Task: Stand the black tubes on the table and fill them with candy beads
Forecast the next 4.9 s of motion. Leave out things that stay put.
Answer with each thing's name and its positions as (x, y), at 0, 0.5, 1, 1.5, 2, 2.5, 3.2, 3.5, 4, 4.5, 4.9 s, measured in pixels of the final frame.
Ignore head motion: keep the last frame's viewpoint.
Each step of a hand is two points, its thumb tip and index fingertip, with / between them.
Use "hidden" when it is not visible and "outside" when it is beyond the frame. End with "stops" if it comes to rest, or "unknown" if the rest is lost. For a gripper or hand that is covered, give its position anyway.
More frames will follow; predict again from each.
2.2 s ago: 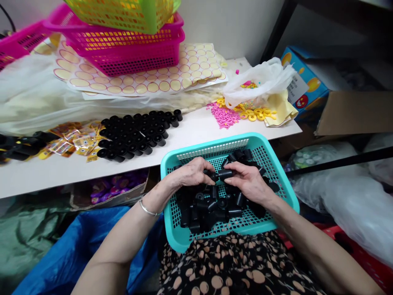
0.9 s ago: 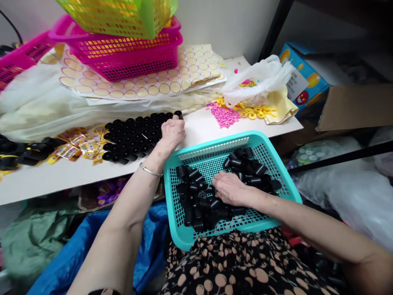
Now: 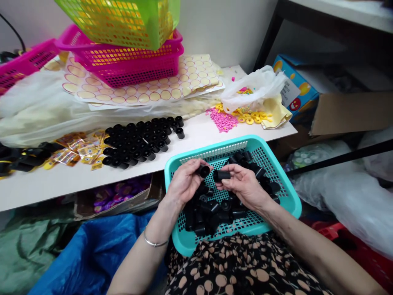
black plastic tube: (222, 175) (231, 172) (238, 174) (249, 178) (251, 180) (252, 179) (245, 180) (252, 193) (244, 178) (242, 180) (237, 177)
black plastic tube: (203, 171) (195, 178) hidden hidden hidden hidden hidden hidden hidden hidden hidden
left hand: (202, 160)/(204, 163) (203, 170)/(203, 169) (216, 174)/(214, 174) (222, 199)/(228, 202) (233, 202)/(238, 204) (230, 200)/(236, 201) (238, 190)/(241, 184) (243, 186)/(242, 178) (230, 186)/(231, 182) (230, 189)/(232, 187) (241, 186)/(237, 171)
right hand: (223, 182)/(223, 171) (228, 180)/(231, 169) (238, 181)/(239, 170) (249, 186)/(249, 175) (251, 186)/(252, 176) (251, 185)/(252, 175) (249, 180)/(243, 176) (251, 178)/(243, 175) (245, 185)/(242, 173) (243, 186)/(238, 175) (239, 183)/(234, 172)

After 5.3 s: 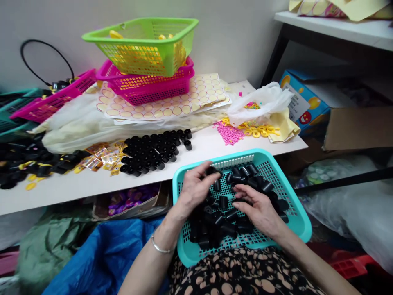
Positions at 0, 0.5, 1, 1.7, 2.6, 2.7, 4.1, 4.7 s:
black plastic tube: (211, 171) (185, 151) stops
black plastic tube: hidden hidden hidden (237, 188) (246, 189) (247, 189) (232, 194) (198, 152)
black plastic tube: hidden hidden (193, 174) (202, 180) hidden hidden hidden hidden
left hand: (217, 174)/(212, 162) (187, 155)/(186, 153) (196, 152)/(197, 168) (208, 172)/(206, 176) (210, 202)/(214, 201) (210, 202)/(214, 201) (231, 195)/(228, 188) (168, 165)/(176, 173)
right hand: (235, 204)/(233, 188) (241, 193)/(239, 191) (236, 190)/(233, 189) (236, 195)/(231, 184) unknown

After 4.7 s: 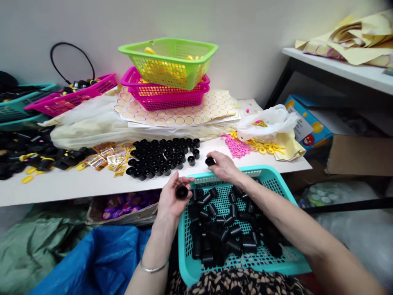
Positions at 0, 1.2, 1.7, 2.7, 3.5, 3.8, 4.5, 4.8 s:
black plastic tube: (210, 161) (201, 158) stops
black plastic tube: (182, 193) (203, 191) (205, 192) (206, 195) (190, 173) (186, 167) (189, 166) (189, 166)
left hand: (181, 171)/(189, 180) (204, 187)/(203, 187) (207, 188)/(206, 188) (209, 201)/(211, 187) unknown
right hand: (213, 167)/(208, 159) (219, 190)/(222, 192) (218, 193)/(221, 193) (215, 199)/(215, 193) (230, 199)/(230, 197) (228, 197)/(229, 192) (229, 206)/(227, 197) (228, 209)/(225, 200)

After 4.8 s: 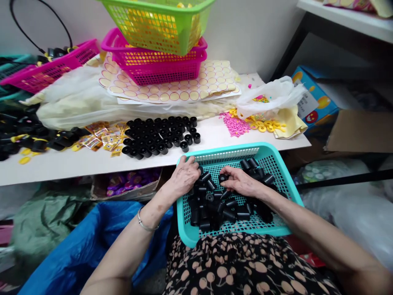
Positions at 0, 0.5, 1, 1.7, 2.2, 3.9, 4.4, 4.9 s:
black plastic tube: (223, 178) (225, 177) (220, 173) (226, 180) (231, 174) (169, 154) (170, 151) (170, 148)
black plastic tube: hidden hidden (208, 166) (209, 169) (212, 174) hidden hidden hidden
left hand: (194, 176)/(197, 178) (198, 175)/(200, 178) (209, 160)/(208, 162) (217, 172)/(209, 163) (223, 181)/(220, 169) (165, 154)/(170, 151) unknown
right hand: (223, 184)/(220, 177) (223, 184)/(222, 177) (218, 181)/(220, 177) (222, 184)/(224, 183) (230, 179)/(224, 177) unknown

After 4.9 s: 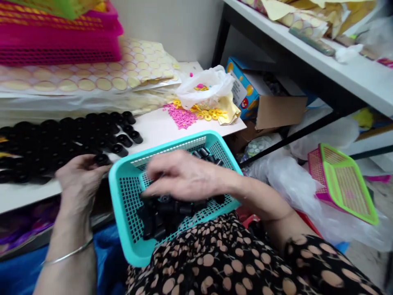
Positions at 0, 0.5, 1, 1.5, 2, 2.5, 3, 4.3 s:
black plastic tube: hidden hidden hidden (179, 174) (176, 173) (176, 174) (168, 170) (93, 161)

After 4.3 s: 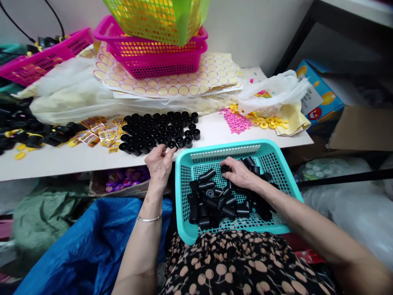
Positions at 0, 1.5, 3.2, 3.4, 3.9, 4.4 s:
black plastic tube: (225, 169) (221, 170) hidden (162, 148) stops
left hand: (175, 149)/(170, 148) (208, 162)/(206, 158) unknown
right hand: (224, 174)/(218, 167) (220, 178)/(217, 169) (226, 175)/(222, 173) (227, 174)/(223, 170) (230, 176)/(228, 170) (231, 178)/(225, 171)

